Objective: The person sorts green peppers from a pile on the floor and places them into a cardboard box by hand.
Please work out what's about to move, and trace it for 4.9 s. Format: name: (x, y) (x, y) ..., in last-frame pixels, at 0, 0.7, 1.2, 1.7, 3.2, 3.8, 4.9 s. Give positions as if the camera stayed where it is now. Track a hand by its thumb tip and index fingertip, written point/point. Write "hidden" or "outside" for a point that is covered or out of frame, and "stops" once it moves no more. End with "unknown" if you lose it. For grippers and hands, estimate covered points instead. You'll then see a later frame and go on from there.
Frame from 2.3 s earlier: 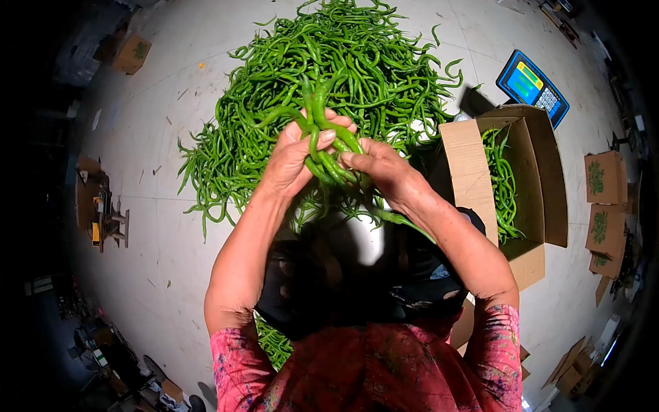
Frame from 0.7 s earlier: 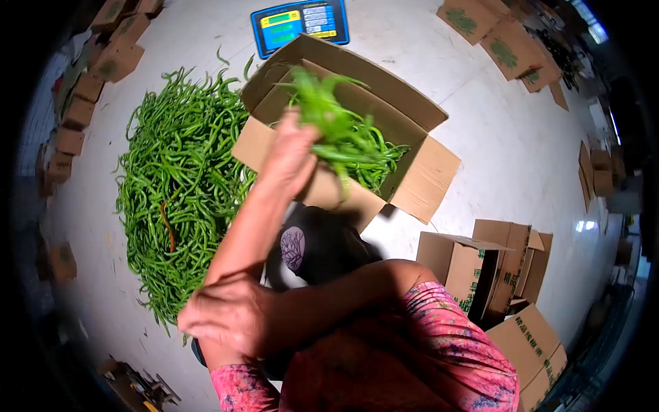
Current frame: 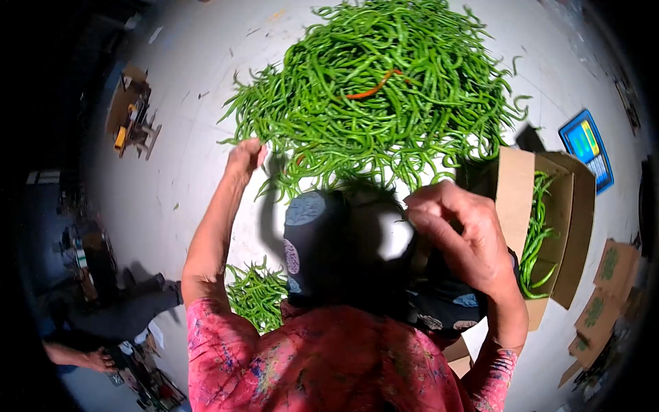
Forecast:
bunch of green peppers: hidden (277, 182) (278, 180) (286, 169) (290, 104) (393, 92) (399, 119)
left hand: (257, 144)/(258, 150) (285, 189)/(279, 189) (288, 182)/(283, 182) (297, 169)/(282, 172) (288, 94)/(301, 87) (396, 84)/(399, 79) (406, 107)/(405, 104)
right hand: (423, 215)/(421, 207) (372, 202)/(370, 188) (372, 203)/(370, 187) (376, 214)/(371, 195) (392, 187)/(390, 165) (450, 142)/(466, 132) (473, 143)/(480, 133)

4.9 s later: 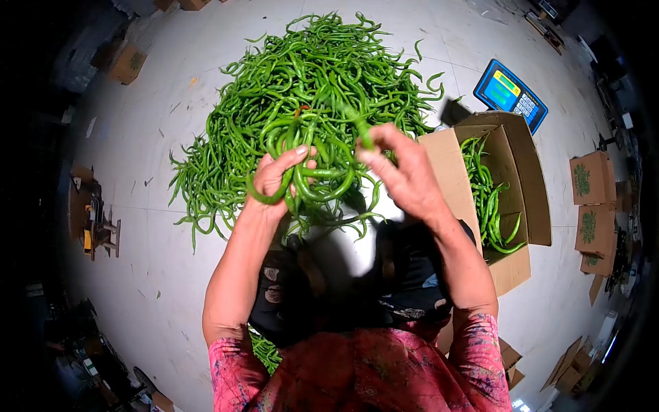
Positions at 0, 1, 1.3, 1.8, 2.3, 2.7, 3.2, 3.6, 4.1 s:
bunch of green peppers: (302, 160) (301, 160) (278, 160) (307, 157) (287, 155) (297, 158) (319, 158) (336, 170) (347, 154)
few curved green peppers: hidden hidden (390, 124) (339, 170) (399, 131) (416, 127) (462, 132) (510, 147) hidden
left hand: (302, 148)/(304, 145) (298, 141)/(300, 142) (275, 134)/(273, 133) (307, 135)/(310, 139) (288, 149)/(289, 135) (300, 156)/(301, 136) (325, 158)/(322, 138) (345, 167)/(344, 155) (362, 165)/(351, 138)
right hand: (362, 157)/(368, 144) (318, 196)/(322, 180) (383, 130)/(382, 128) (326, 186)/(326, 167) (427, 118)/(404, 119) (444, 118)/(422, 117) (490, 131)/(471, 131) (503, 157)/(506, 158) (348, 182)/(362, 149)

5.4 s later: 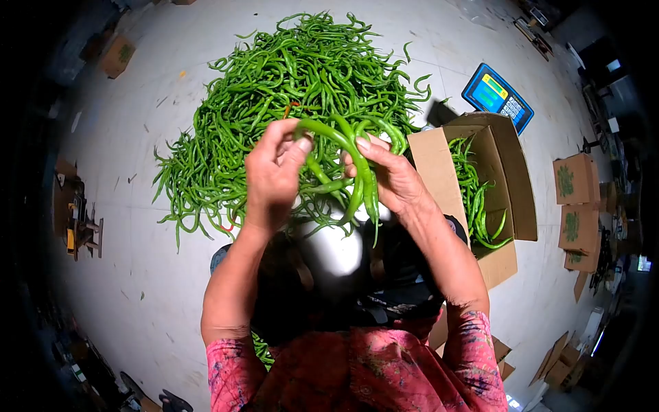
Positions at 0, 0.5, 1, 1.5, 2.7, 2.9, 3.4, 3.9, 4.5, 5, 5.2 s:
bunch of green peppers: (348, 165) (376, 155) (361, 157) (356, 157) (346, 157) (345, 159) (322, 159) (342, 160) (311, 155) (320, 155) (352, 168)
left hand: (304, 143)/(305, 128) (264, 127)/(265, 121) (342, 152)/(343, 144) (358, 166)/(348, 146) (351, 154)/(347, 136) (348, 153)/(347, 139) (331, 147)/(332, 131) (340, 149)/(350, 137) (317, 144)/(324, 121) (338, 152)/(331, 128) (376, 174)/(370, 151)
right hand: (360, 143)/(348, 140) (376, 143)/(371, 125) (376, 132)/(360, 130) (364, 139)/(348, 132) (362, 135)/(343, 147) (342, 159)/(334, 149) (375, 138)/(360, 132) (360, 148)/(346, 137) (396, 128)/(384, 119) (397, 129)/(390, 117) (371, 138)/(365, 123)

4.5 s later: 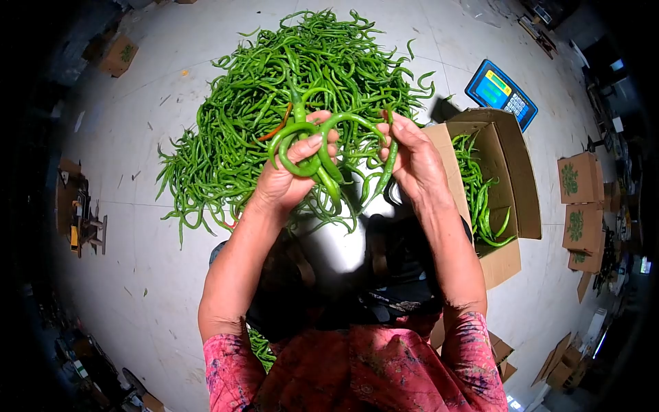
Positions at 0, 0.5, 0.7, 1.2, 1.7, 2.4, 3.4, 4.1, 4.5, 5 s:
bunch of green peppers: (311, 149) (319, 150) (348, 164) (330, 158) (238, 107) (301, 133) (346, 150) (347, 144) (344, 140) (332, 131)
left hand: (317, 138)/(325, 115) (338, 146)/(332, 123) (376, 169)/(371, 146) (349, 150)/(347, 126) (247, 105)/(244, 95) (310, 126)/(310, 105) (335, 127)/(353, 127) (349, 144)/(350, 127) (357, 145)/(358, 123) (368, 130)/(362, 114)
right hand: (397, 123)/(385, 113) (398, 124)/(391, 111) (372, 132)/(366, 118) (386, 129)/(380, 114) (374, 141)/(361, 136) (361, 153)/(361, 140) (351, 158)/(347, 133) (355, 158)/(355, 130) (354, 162)/(351, 130) (380, 164)/(381, 136)

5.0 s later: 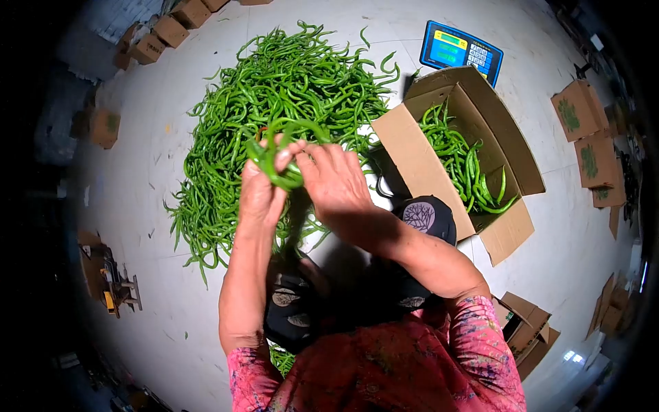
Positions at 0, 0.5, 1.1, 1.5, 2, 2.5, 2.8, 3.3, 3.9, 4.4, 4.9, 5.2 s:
bunch of green peppers: (280, 154) (298, 132) (463, 116) (438, 139) stops
small handful of green peppers: hidden hidden (492, 199) (492, 199) (492, 199) (492, 199) (493, 202) (510, 150) (487, 151) hidden hidden hidden
left hand: (288, 151)/(285, 135) (313, 124)/(311, 99) (510, 120)/(497, 102) (428, 113)/(422, 105) (463, 165)/(461, 154) (502, 211)/(518, 187) (492, 211)/(501, 200) (513, 165)/(514, 157) (477, 181)/(479, 174) (476, 216)/(478, 216) (473, 197)/(477, 196) (467, 184)/(468, 183)
right hand: (313, 176)/(303, 151) (323, 249)/(318, 236) (338, 250)/(341, 237) (334, 249)/(334, 232) (309, 279)/(308, 265) (344, 305)/(348, 293) (353, 316)/(357, 304) (346, 295)/(345, 277) (343, 299)/(341, 278) (344, 301)/(342, 287) (342, 304)/(336, 289) (341, 284)/(339, 269)

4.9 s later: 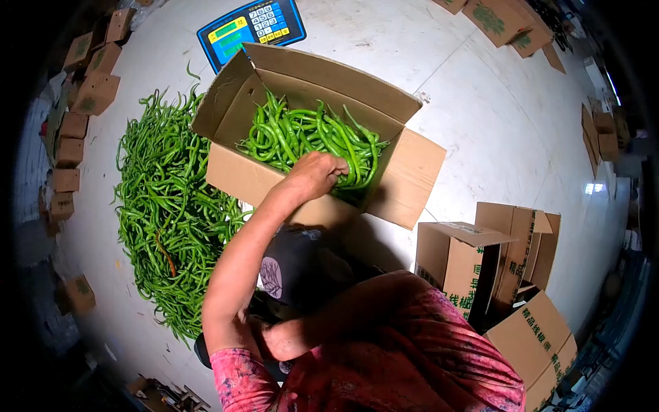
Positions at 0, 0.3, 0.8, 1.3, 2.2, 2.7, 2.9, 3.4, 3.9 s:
bunch of green peppers: hidden hidden hidden hidden (174, 317) (179, 314) (177, 316) (173, 333) (201, 304)
left hand: (336, 175)/(341, 170) (294, 190)/(301, 182) (197, 328)/(197, 323) (245, 341)/(243, 335) (186, 313)/(176, 319) (187, 309)/(182, 316) (186, 314)/(181, 321) (179, 331)/(176, 330) (212, 300)/(208, 302)
right hand: (280, 348)/(270, 338) (265, 337)/(257, 325) (254, 335)/(241, 330) (217, 338)/(208, 337) (220, 320)/(209, 314) (226, 321)/(216, 313) (219, 328)/(207, 317) (227, 334)/(216, 323) (223, 336)/(210, 326)

